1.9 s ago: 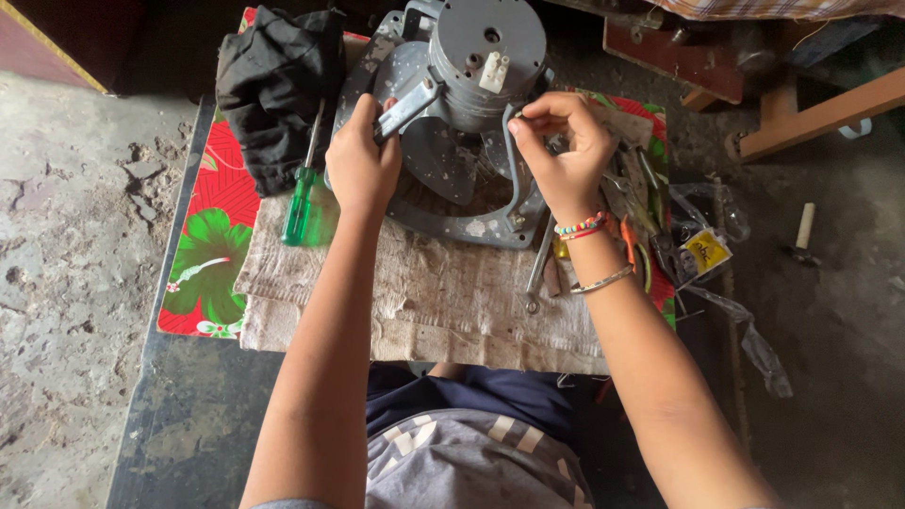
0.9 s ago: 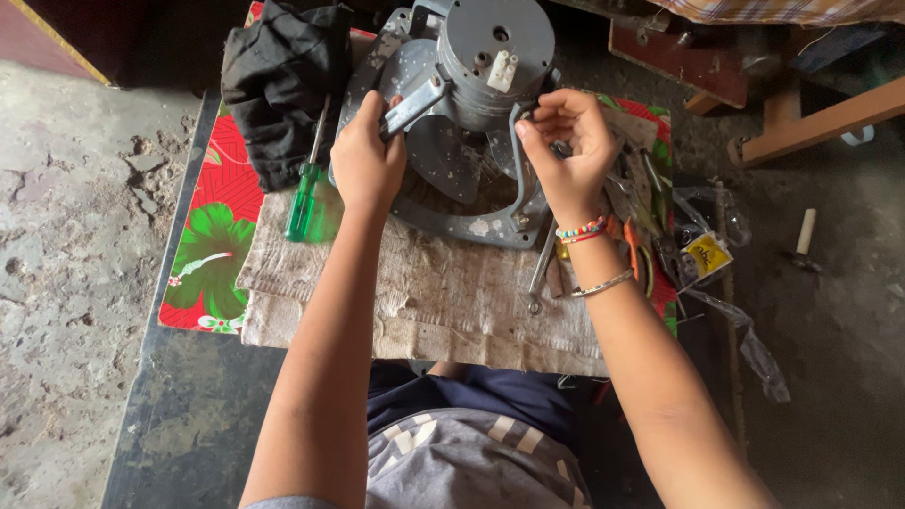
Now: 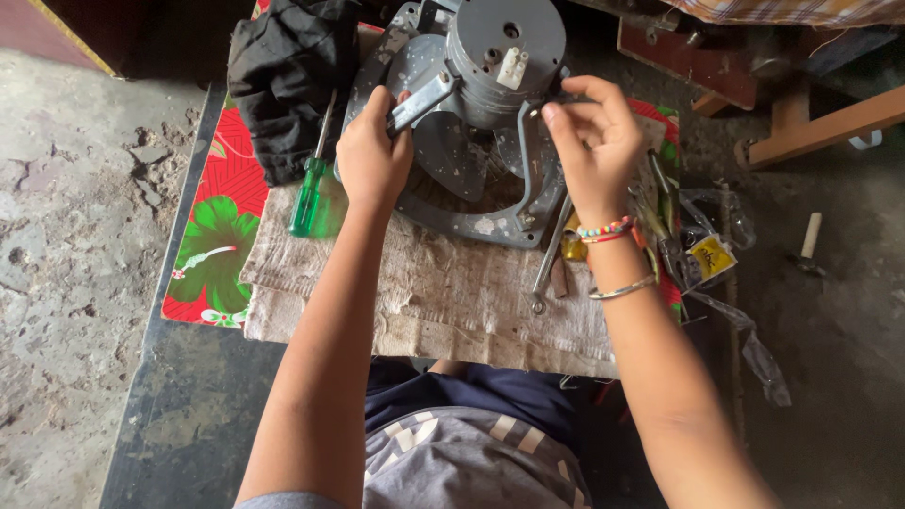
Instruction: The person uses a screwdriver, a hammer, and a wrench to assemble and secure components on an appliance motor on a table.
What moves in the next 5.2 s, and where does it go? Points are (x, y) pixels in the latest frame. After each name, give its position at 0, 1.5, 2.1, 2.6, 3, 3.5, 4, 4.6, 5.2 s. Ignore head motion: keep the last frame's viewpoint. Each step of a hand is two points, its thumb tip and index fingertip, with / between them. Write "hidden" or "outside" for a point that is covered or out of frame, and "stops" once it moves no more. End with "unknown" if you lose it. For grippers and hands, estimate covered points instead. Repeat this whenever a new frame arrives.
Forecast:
right hand: (550, 107)/(567, 85) (534, 113)/(541, 125) (531, 113)/(544, 116) (534, 110)/(541, 115) (531, 115)/(544, 112) stops

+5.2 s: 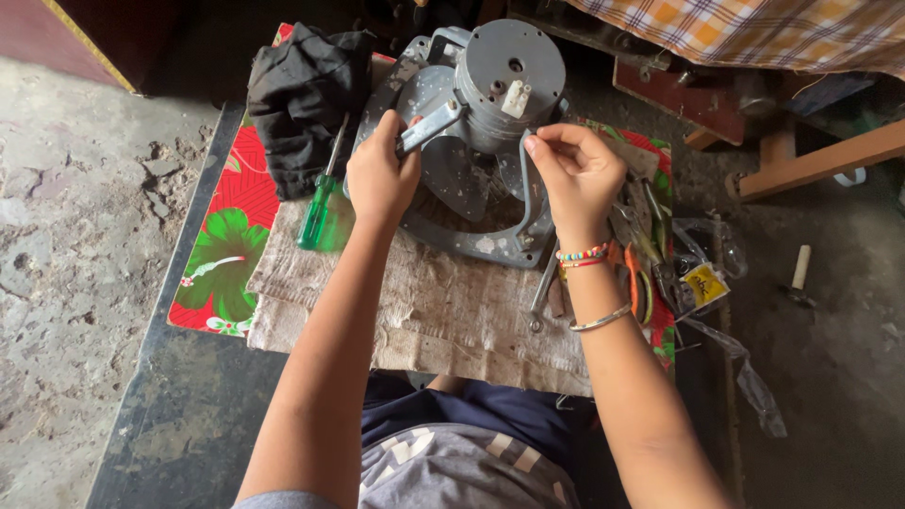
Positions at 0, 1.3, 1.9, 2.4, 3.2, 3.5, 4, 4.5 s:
right hand: (534, 141)/(542, 132) (531, 144)/(539, 138) (530, 141)/(539, 132) (529, 134)/(551, 114) (530, 143)/(551, 120) stops

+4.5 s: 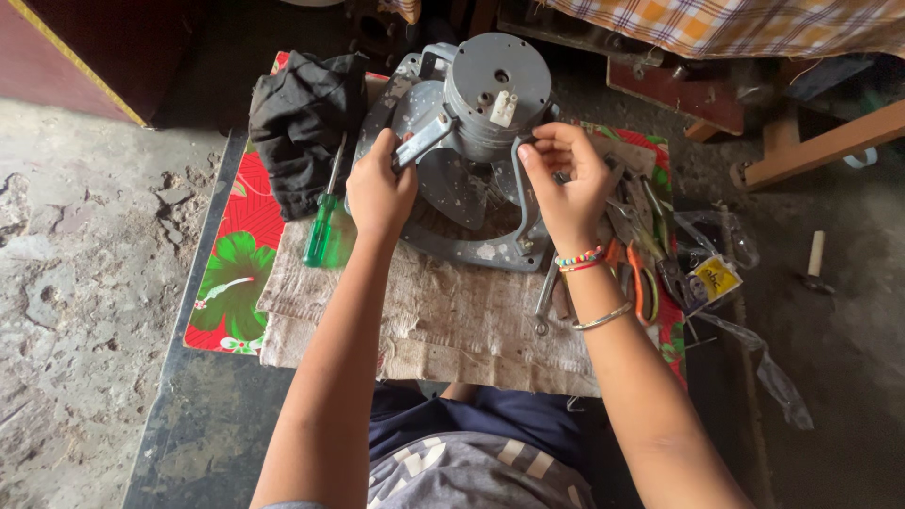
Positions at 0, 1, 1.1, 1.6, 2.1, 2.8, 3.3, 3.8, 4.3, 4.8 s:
right hand: (524, 148)/(538, 133) (522, 150)/(536, 136) (526, 146)/(537, 137) (519, 154)/(533, 135) (524, 155)/(539, 137) (528, 156)/(537, 151) (544, 140)/(532, 166) (523, 154)/(537, 148) stops

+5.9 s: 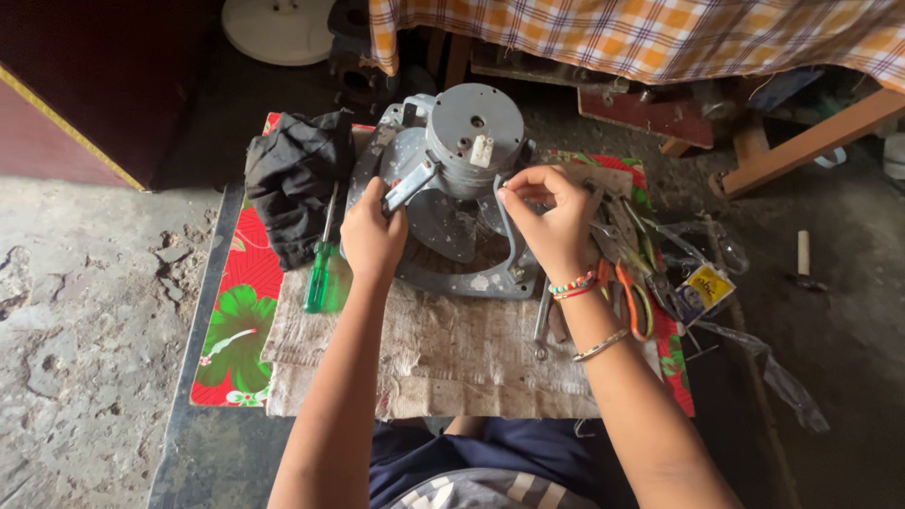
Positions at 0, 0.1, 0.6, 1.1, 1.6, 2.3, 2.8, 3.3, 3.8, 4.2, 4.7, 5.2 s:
right hand: (505, 191)/(513, 187) (513, 188)/(513, 185) (510, 187)/(511, 184) (514, 202)/(516, 187) (512, 186)/(515, 184) (509, 188)/(514, 181) (509, 192)/(515, 185) (511, 192)/(517, 188) (514, 183)/(514, 181) (511, 181)/(516, 182) (513, 178)/(514, 182) (523, 174)/(515, 199)

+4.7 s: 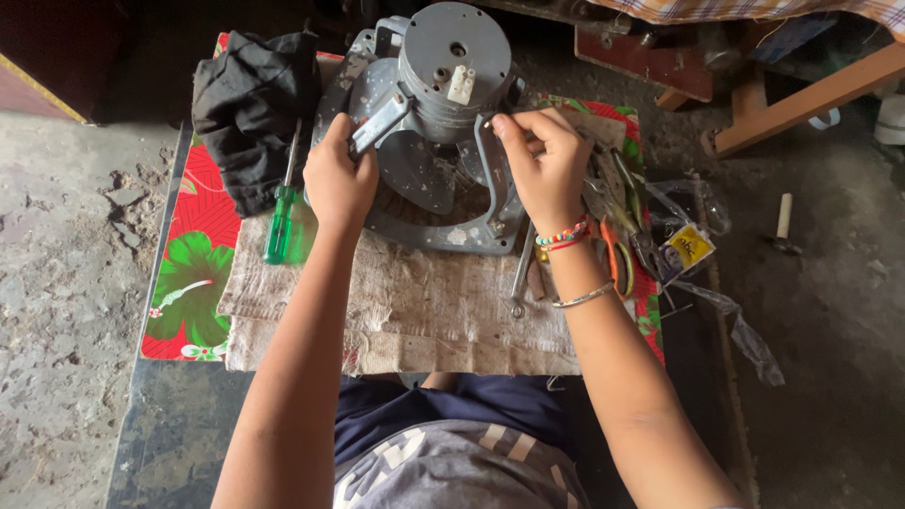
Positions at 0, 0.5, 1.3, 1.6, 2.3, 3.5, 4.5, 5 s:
right hand: (500, 117)/(502, 122) (513, 112)/(502, 142) (510, 116)/(505, 115) (494, 128)/(502, 128) (491, 117)/(495, 128) (488, 128)/(498, 122) (492, 130)/(501, 123) (493, 131)/(505, 122)

